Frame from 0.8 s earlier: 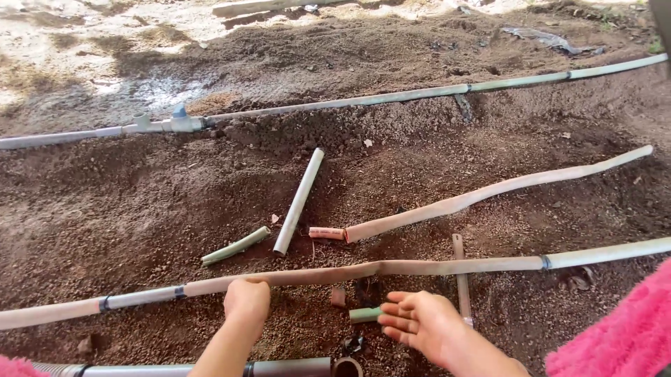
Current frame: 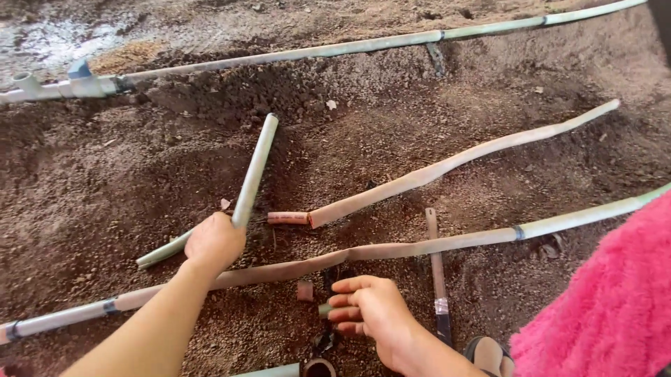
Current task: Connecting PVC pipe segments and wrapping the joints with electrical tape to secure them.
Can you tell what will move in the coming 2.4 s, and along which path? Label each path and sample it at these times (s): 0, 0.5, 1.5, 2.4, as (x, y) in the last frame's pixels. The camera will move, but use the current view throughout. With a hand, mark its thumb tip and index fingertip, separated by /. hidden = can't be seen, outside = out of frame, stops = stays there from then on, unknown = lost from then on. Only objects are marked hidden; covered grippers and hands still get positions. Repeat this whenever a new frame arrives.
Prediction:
short gray PVC pipe: (254, 176) (396, 249) (491, 269) (465, 281)
long gray PVC pipe with corrugated hose end: (262, 373) (262, 373) outside outside
left hand: (244, 227)/(232, 230) (306, 311)/(321, 295) (340, 329)/(333, 294) (354, 336)/(355, 326)
right hand: (358, 301)/(333, 289) (349, 241)/(341, 245) (453, 250)/(447, 249) (429, 266)/(436, 275)

